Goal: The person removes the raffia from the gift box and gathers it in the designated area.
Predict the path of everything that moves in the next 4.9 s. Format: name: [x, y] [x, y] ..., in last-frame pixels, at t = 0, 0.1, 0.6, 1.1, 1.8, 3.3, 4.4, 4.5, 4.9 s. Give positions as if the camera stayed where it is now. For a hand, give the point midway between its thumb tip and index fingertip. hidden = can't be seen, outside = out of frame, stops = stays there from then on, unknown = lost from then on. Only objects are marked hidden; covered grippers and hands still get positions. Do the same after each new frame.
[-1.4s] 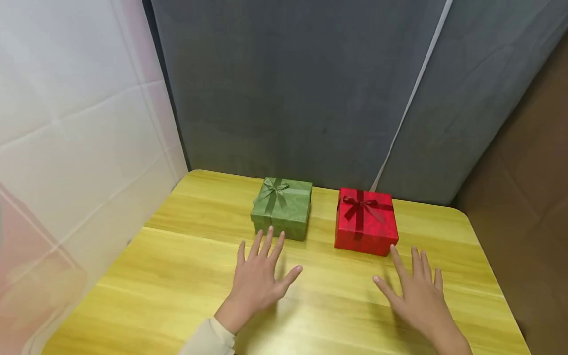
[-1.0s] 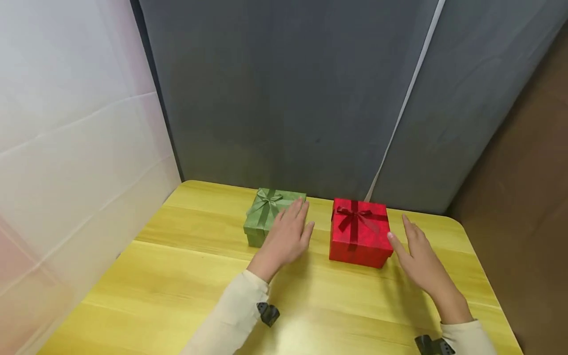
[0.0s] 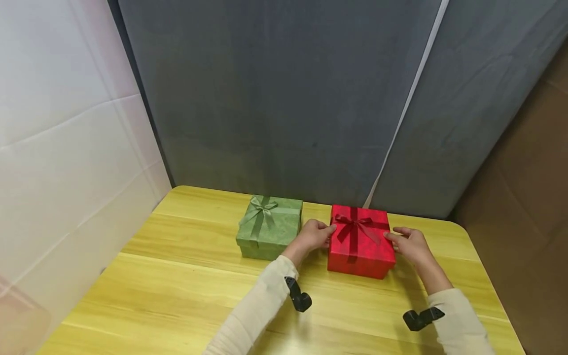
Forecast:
red gift box lid with ribbon bow: [361, 236] [361, 235] [363, 229] [379, 243] [362, 323] [361, 317] stops
bunch of red raffia: hidden hidden hidden hidden [358, 235] [343, 236] hidden hidden [416, 256]
left hand: [323, 231] [323, 231] [324, 222] [328, 242] [313, 316] [325, 230] [324, 230] [324, 230] [330, 228]
right hand: [375, 230] [376, 230] [378, 223] [389, 253] [374, 331] [332, 241] unknown

